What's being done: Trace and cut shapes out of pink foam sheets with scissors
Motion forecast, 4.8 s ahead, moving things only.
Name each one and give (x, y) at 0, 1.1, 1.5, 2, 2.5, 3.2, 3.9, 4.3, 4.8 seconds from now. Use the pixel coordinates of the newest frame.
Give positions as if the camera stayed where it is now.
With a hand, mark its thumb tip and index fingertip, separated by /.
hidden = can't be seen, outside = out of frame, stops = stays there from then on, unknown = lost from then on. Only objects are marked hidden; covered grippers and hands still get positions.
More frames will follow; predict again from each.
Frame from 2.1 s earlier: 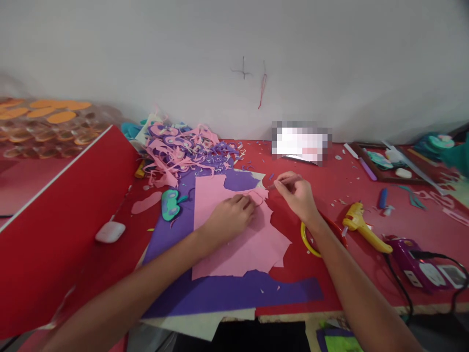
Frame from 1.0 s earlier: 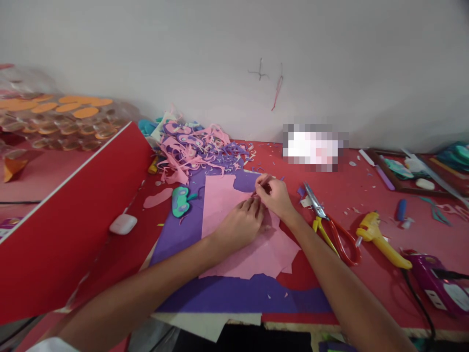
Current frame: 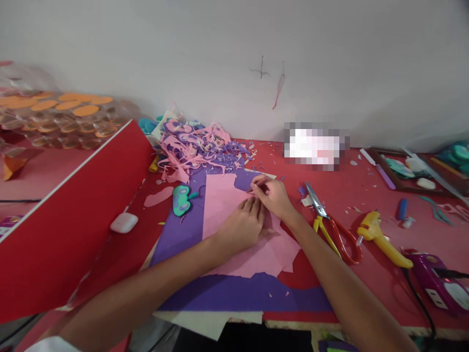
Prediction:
short brown pencil: (260, 187) (254, 192) (252, 194) (253, 193) (254, 189) (252, 196) (275, 198) (257, 206) (255, 206)
left hand: (277, 233)/(263, 203) (276, 234)/(260, 206) (277, 235)/(260, 205) (276, 235)/(259, 205) (276, 235)/(262, 204) (276, 236)/(259, 207) (247, 201)/(253, 205) (237, 197)/(253, 186) (237, 196)/(252, 187)
right hand: (252, 184)/(253, 190) (245, 190)/(246, 197) (244, 191)/(245, 198) (244, 190)/(246, 197) (247, 185)/(250, 191) (242, 190)/(244, 196) (273, 196)/(270, 199) (252, 209)/(247, 205) (249, 208)/(242, 205)

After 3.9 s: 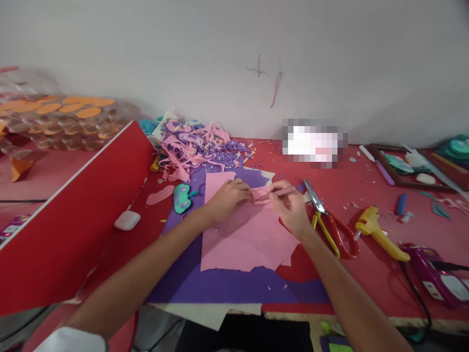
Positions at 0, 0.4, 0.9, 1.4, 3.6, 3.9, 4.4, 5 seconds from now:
short brown pencil: (273, 195) (256, 203) (255, 203) (255, 202) (259, 201) (260, 202) (264, 201) (270, 199)
left hand: (246, 198)/(253, 203) (237, 195)/(253, 184) (236, 194)/(252, 185) (241, 194)/(250, 189) (236, 198)/(245, 203) (239, 198)/(246, 203) (237, 198)/(246, 203) (248, 198)/(250, 203)
right hand: (271, 193)/(269, 196) (252, 206)/(246, 202) (248, 205)/(242, 203) (250, 204)/(245, 202) (253, 204)/(247, 203) (253, 204)/(248, 203) (257, 203)/(253, 205) (262, 201)/(259, 204)

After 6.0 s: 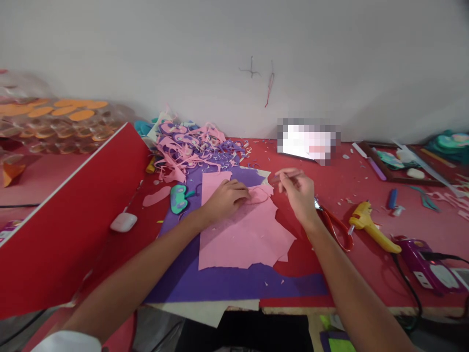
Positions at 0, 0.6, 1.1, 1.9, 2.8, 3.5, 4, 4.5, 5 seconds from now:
small pink foam template: (255, 195) (255, 195) (254, 194) (252, 190) (233, 173) hidden hidden hidden hidden
short brown pencil: (286, 179) (272, 186) (273, 187) (274, 187) (280, 181) (265, 185) (256, 188) (256, 189) (272, 182)
left hand: (241, 197)/(249, 202) (244, 195)/(247, 189) (244, 194)/(247, 183) (246, 192)/(253, 179) (229, 177)/(229, 161) (224, 179)/(232, 167) stops
right hand: (282, 175)/(276, 178) (267, 187)/(267, 187) (266, 187)/(266, 188) (267, 186)/(266, 186) (277, 175)/(271, 175) (255, 185)/(253, 184) (250, 190)/(249, 190) (249, 189)/(249, 191) (263, 181)/(262, 183)

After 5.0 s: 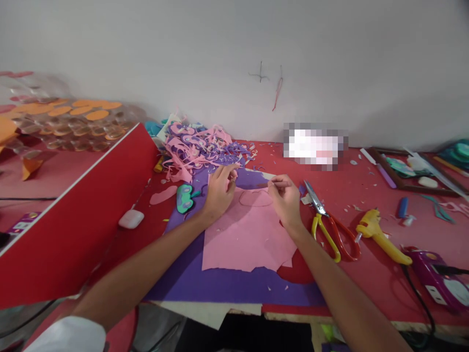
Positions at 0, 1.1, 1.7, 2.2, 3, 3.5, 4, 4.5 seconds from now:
scissors with red and yellow handles: (325, 217) (325, 217) (325, 217) (324, 216) (327, 218) (327, 214) (335, 210) (321, 209)
left hand: (230, 180)/(240, 169) (233, 179)/(242, 170) (245, 189)/(253, 184) (245, 189)/(252, 184) (242, 190)/(253, 188) (242, 190)/(252, 189) (248, 190)/(252, 190) (255, 195)/(259, 186)
right hand: (269, 183)/(268, 185) (280, 181)/(277, 176) (282, 189)/(281, 192) (321, 214)/(331, 217) (335, 232)/(341, 227) (317, 224)/(326, 227) (325, 223)/(331, 216) (310, 221)/(314, 218)

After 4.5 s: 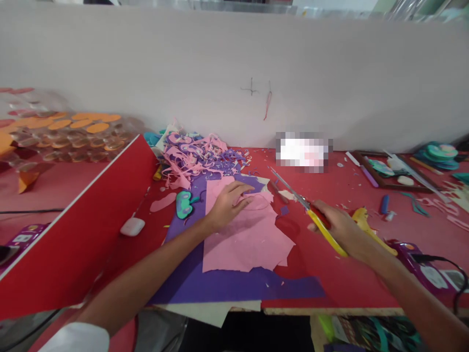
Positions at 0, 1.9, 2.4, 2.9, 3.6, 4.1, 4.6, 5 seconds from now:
scissors with red and yellow handles: (310, 209) (327, 217) (323, 214) (316, 214) (306, 214) (303, 216) (303, 215) (298, 215)
left hand: (251, 199)/(254, 190) (246, 198)/(248, 191) (251, 203)/(242, 196) (247, 198)/(247, 199) stops
right hand: (302, 220)/(306, 218) (334, 226)/(337, 218) (330, 221)/(331, 212) unknown

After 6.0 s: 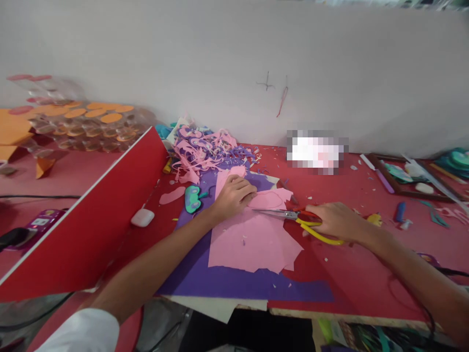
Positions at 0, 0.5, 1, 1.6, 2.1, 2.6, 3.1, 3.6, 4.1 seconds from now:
scissors with red and yellow handles: (298, 216) (289, 217) (289, 217) (284, 218) (281, 219) (282, 220) (279, 219) stops
left hand: (255, 193)/(255, 195) (256, 193)/(255, 196) (254, 189)/(252, 191) (253, 189)/(251, 190) (252, 187)/(251, 190) (245, 181)/(244, 184) stops
right hand: (301, 224)/(307, 218) (291, 226)/(299, 216) (291, 227)/(302, 218) (282, 229)/(298, 221) (279, 229)/(295, 224) stops

